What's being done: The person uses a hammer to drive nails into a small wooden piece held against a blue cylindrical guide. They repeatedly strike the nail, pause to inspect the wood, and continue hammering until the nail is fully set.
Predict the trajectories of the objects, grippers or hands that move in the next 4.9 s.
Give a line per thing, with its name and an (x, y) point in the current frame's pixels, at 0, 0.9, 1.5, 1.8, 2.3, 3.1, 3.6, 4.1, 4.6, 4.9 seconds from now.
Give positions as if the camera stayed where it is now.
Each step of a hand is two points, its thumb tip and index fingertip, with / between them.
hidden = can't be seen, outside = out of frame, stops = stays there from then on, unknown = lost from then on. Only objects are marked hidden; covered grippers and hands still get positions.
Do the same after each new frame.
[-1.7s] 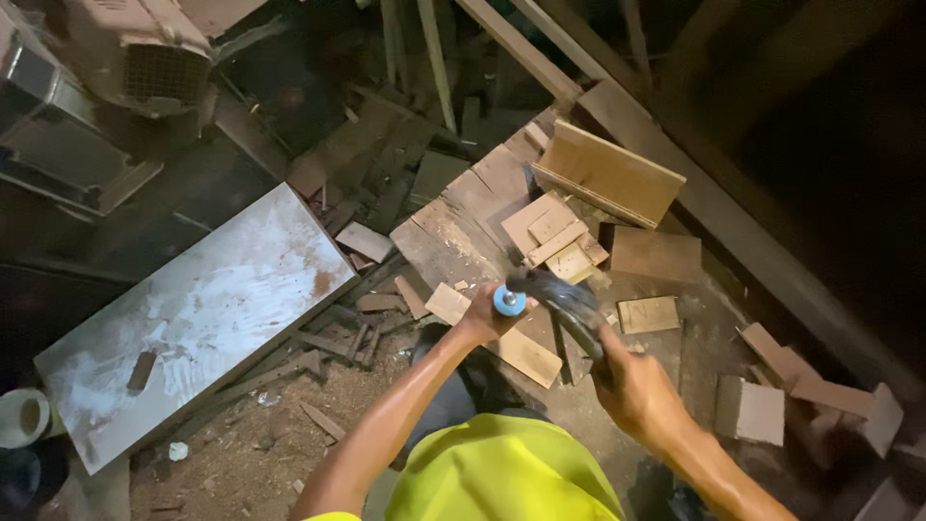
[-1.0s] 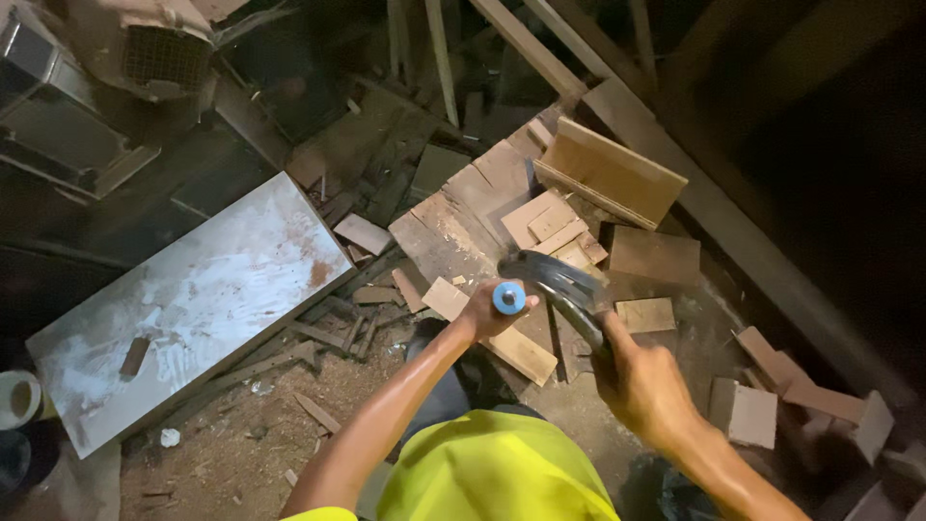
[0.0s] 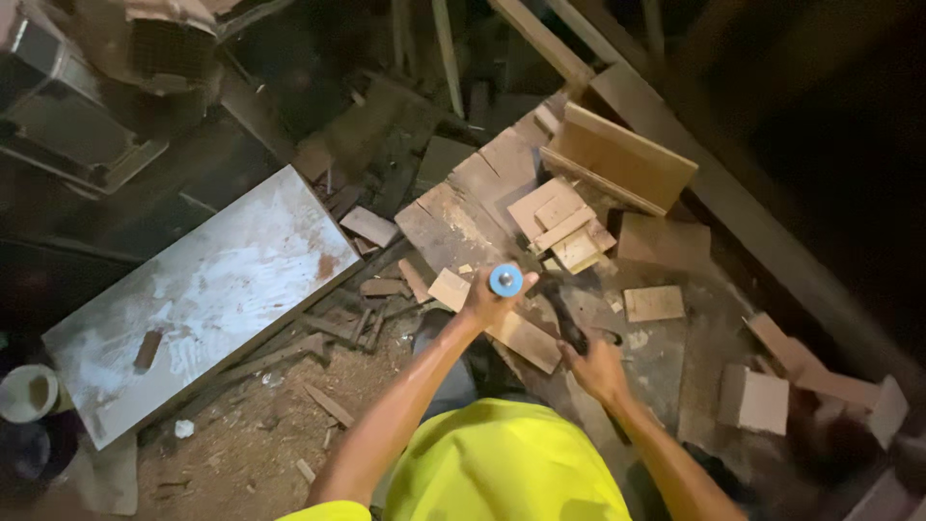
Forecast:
black claw hammer: (564, 318) (552, 316) (581, 260) (533, 311) (529, 301) (536, 304) (549, 286) (556, 281) (547, 290) (568, 270)
blue-handled chisel: (505, 282) (488, 277) (486, 284) (483, 281) (492, 293) (499, 286) stops
left hand: (530, 281)/(514, 296) (507, 287)/(499, 272) (505, 295)/(502, 283) (504, 300)/(506, 275) (514, 306)/(515, 294) stops
right hand: (558, 346)/(567, 343) (557, 357)/(571, 342) (598, 327)/(597, 312) (570, 360)/(578, 329) (575, 364)/(581, 324) (576, 345)/(584, 312) (578, 330)/(595, 319) (580, 316)/(588, 308) (578, 328)/(590, 318) (588, 322)/(604, 309)

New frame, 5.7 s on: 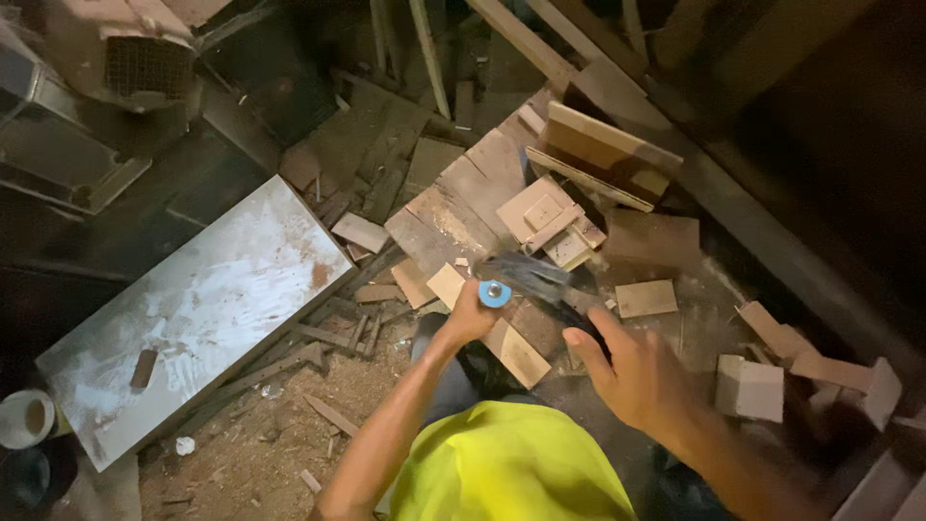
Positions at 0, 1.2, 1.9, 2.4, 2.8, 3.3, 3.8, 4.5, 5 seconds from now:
black claw hammer: (544, 288) (541, 289) (531, 294) (541, 276) (531, 288) (538, 282) (550, 283) (551, 273) (557, 262)
blue-handled chisel: (493, 294) (491, 292) (487, 290) (490, 284) (486, 278) (502, 284) (498, 275) (501, 275) (496, 270)
left hand: (514, 304)/(510, 302) (514, 298)/(508, 288) (504, 298)/(504, 288) (506, 296)/(500, 286) (503, 288)/(501, 276) (516, 292)/(513, 289) (512, 287)/(514, 269) (513, 285)/(513, 272) (511, 284)/(509, 273)
right hand: (574, 338)/(593, 328) (573, 334)/(589, 330) (565, 343)/(587, 339) (577, 333)/(595, 321) (561, 327)/(578, 320) (567, 330)/(587, 320) (564, 321)/(583, 318) (578, 316)/(598, 305) (574, 307)/(591, 302)

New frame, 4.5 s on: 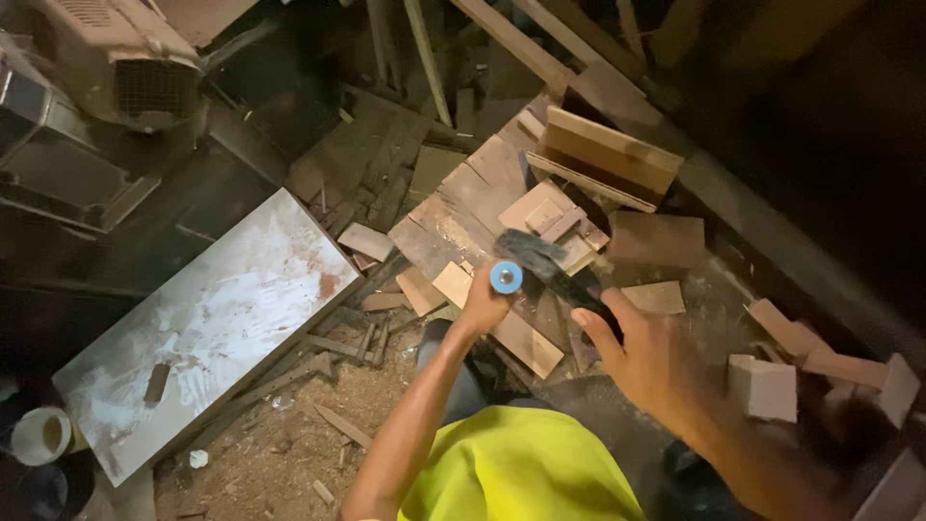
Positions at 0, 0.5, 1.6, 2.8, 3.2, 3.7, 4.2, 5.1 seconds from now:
black claw hammer: (553, 274) (558, 262) (540, 277) (535, 275) (538, 269) (530, 275) (549, 256) (551, 268)
right hand: (581, 315)/(601, 304) (576, 306)/(593, 301) (577, 313)/(588, 310) (578, 318)/(592, 324) (578, 303)/(590, 316) (571, 313)/(588, 322) (580, 302)/(589, 302) (575, 306)/(576, 310)

